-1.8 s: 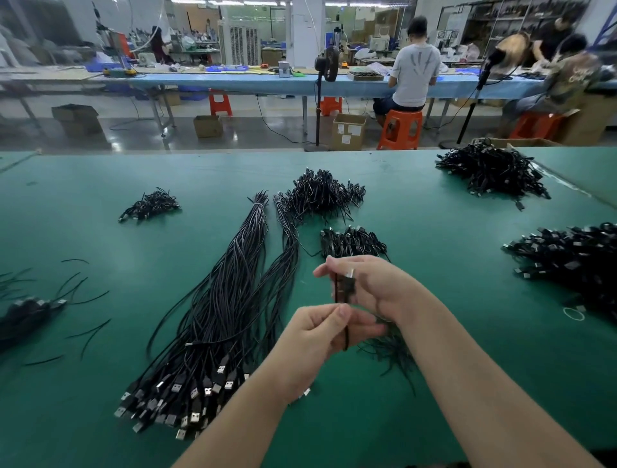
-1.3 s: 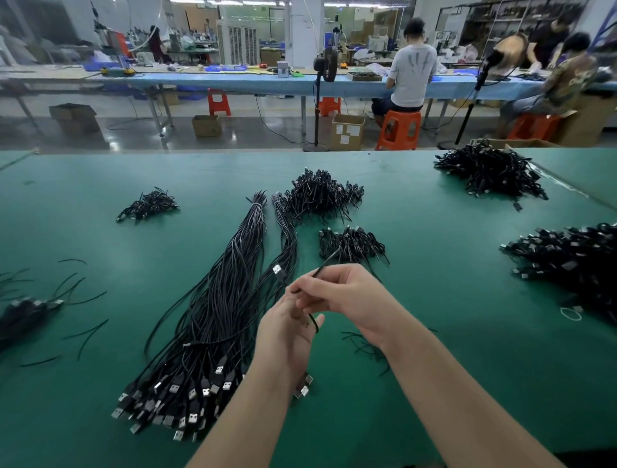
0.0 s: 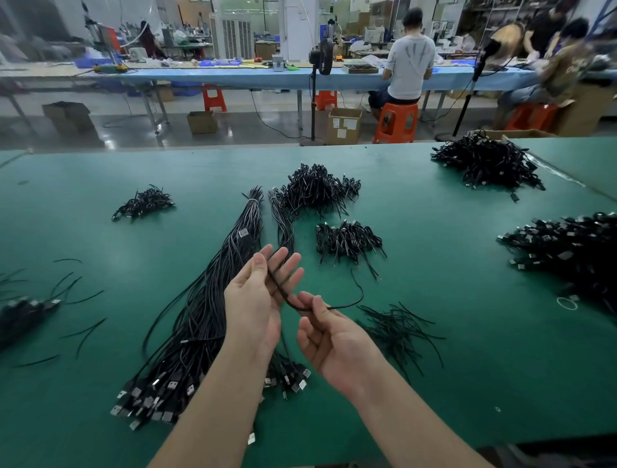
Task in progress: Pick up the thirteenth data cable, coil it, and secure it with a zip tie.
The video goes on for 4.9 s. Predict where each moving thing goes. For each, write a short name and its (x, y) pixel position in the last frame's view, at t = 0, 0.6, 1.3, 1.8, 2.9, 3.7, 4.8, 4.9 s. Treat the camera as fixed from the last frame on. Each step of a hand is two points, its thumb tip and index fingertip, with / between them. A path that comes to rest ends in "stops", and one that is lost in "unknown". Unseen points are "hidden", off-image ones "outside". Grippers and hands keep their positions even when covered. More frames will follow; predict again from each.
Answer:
black USB data cable: (283, 291) (285, 285) (310, 316) (309, 304) (302, 293) (295, 292) (303, 299) (302, 299)
left hand: (259, 256)/(275, 249) (264, 252)/(281, 245) (309, 305)/(324, 306) (308, 290)/(327, 288) (303, 270)/(325, 272) (284, 275)/(301, 273) (301, 282)/(311, 276) (302, 285)/(312, 279)
right hand: (310, 297)/(295, 298) (302, 303)/(293, 311) (316, 255)/(311, 269) (307, 253)/(300, 270) (305, 298)/(307, 307) (317, 302)/(308, 297) (306, 351)/(322, 289) (316, 340)/(326, 283)

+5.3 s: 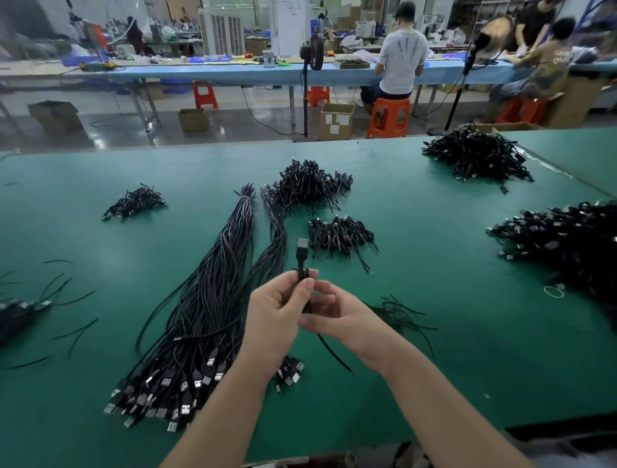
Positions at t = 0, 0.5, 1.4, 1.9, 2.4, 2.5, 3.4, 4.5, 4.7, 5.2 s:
black USB data cable: (306, 294) (315, 301) (304, 304) (302, 312) (305, 313) (299, 307) (294, 312) (309, 310) stops
thin black tie: hidden hidden hidden hidden hidden hidden hidden (291, 306) (292, 304) (314, 311)
left hand: (306, 280)/(317, 274) (309, 290)/(318, 295) (310, 293)/(304, 302) (305, 301)/(304, 309) (307, 291)/(284, 289) (313, 290)/(300, 283) (337, 328)/(340, 332) (283, 316)/(286, 306) (284, 313)/(288, 302) (296, 317)/(310, 312)
right hand: (297, 322)/(294, 291) (303, 316)/(303, 309) (305, 309)/(297, 323) (303, 317)/(301, 337) (304, 319)/(309, 333) (305, 326)/(305, 331) (306, 343)/(310, 342) (309, 316)/(312, 336) (309, 317)/(312, 336) (308, 316)/(308, 332)

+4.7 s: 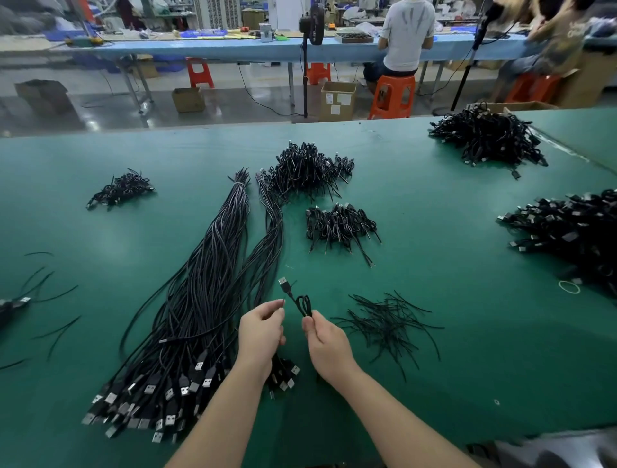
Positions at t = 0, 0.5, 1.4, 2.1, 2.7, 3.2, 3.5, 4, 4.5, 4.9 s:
black USB data cable: (306, 309) (304, 309) (303, 315) (307, 327) (304, 327) (305, 335) (310, 333) (311, 309) (305, 302) (303, 309)
thin black tie: (287, 302) (311, 310) (311, 309) (306, 316) (300, 323) (303, 316) (304, 312) (308, 304) (302, 299) (300, 308)
left hand: (280, 312)/(283, 300) (291, 317)/(307, 312) (289, 329)/(296, 299) (299, 318)/(301, 318) (290, 318)/(303, 318) (296, 313)/(300, 313) (299, 313)/(300, 318) (302, 299)/(304, 298) (296, 298)/(297, 299) (296, 307)/(298, 308)
right hand: (305, 316)/(309, 336) (304, 315)/(304, 333) (302, 317)/(304, 328) (297, 329)/(306, 334) (300, 330)/(294, 328) (303, 334)/(301, 344) (304, 336)/(308, 343) (310, 303)/(293, 313) (300, 305)/(292, 302) (299, 314)/(294, 311)

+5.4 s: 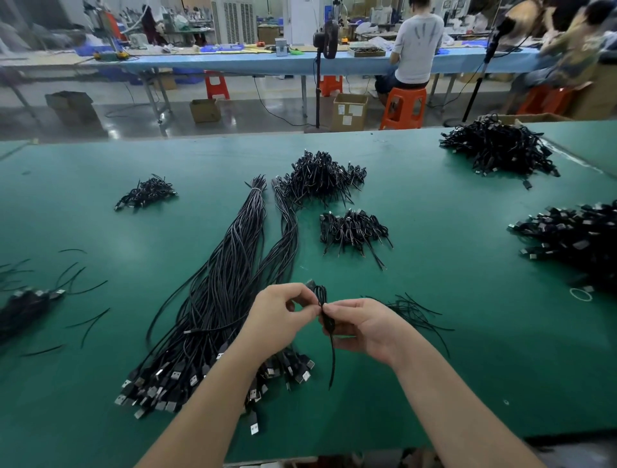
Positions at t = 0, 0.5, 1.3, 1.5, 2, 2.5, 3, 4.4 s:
black USB data cable: (325, 309) (324, 301) (335, 309) (334, 308) (315, 293) (335, 305) (325, 294) (333, 302)
thin black tie: (321, 307) (315, 297) (330, 303) (329, 301) (310, 291) (328, 297) (320, 292) (327, 296)
left hand: (318, 307)/(317, 311) (316, 302)/(314, 303) (323, 299)/(326, 300) (324, 298)/(325, 296) (310, 294)/(312, 301) (317, 290)/(321, 296) stops
right hand: (321, 307)/(316, 315) (323, 302)/(318, 292) (330, 309)/(332, 314) (329, 305)/(332, 311) (321, 306)/(315, 287) (328, 291)/(324, 294) stops

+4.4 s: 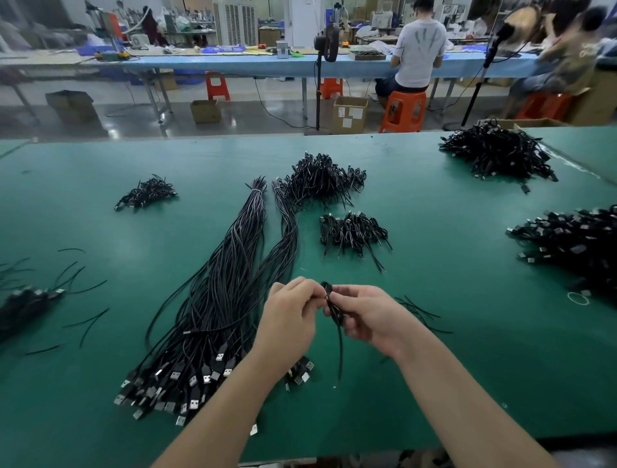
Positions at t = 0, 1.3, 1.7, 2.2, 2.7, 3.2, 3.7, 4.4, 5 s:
black USB data cable: (333, 304) (329, 293) (323, 293) (324, 298) (324, 294) (321, 293) (328, 295) (324, 294) (305, 257)
thin black tie: (327, 298) (315, 293) (318, 292) (318, 293) (319, 292) (315, 291) (324, 294) (320, 293) (303, 257)
left hand: (315, 294)/(321, 302) (309, 290)/(313, 296) (310, 289)/(313, 295) (311, 290)/(314, 296) (312, 288)/(315, 293) (306, 288)/(311, 293) (311, 289)/(316, 292) (315, 294)/(318, 297) (299, 253)/(301, 256)
right hand: (327, 296)/(321, 295) (321, 301)/(315, 290) (321, 288)/(316, 297) (331, 294)/(327, 289) (324, 292)/(320, 301) (329, 304)/(316, 275) (329, 288)/(319, 304) (326, 291)/(317, 297) (307, 319)/(312, 304)

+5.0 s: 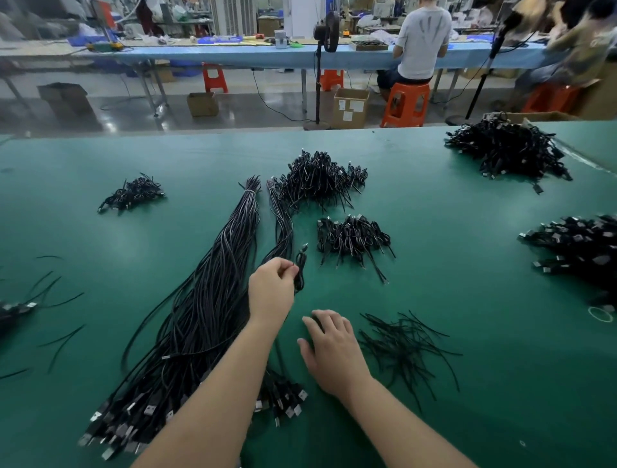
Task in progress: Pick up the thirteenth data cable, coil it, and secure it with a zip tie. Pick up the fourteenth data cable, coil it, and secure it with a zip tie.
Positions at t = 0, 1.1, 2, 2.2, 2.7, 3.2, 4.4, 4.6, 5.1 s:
black USB data cable: (299, 271) (317, 238) stops
black USB data cable: hidden hidden hidden hidden (278, 316) (281, 276) (272, 289) (277, 283) (292, 306)
left hand: (293, 266)/(295, 269) (308, 227)/(303, 228) (260, 326)/(261, 308) (264, 337)/(262, 309) (269, 334)/(263, 310) (266, 275)/(282, 245) (254, 257)/(268, 269) (251, 247)/(270, 259) (290, 285)/(311, 297)
right hand: (301, 339)/(307, 320) (306, 341)/(308, 325) (312, 346)/(290, 312) (304, 341)/(273, 310) (266, 293)/(262, 294) (273, 267)/(281, 299) (273, 297)/(292, 329) (276, 290)/(286, 325) (287, 261)/(277, 266)

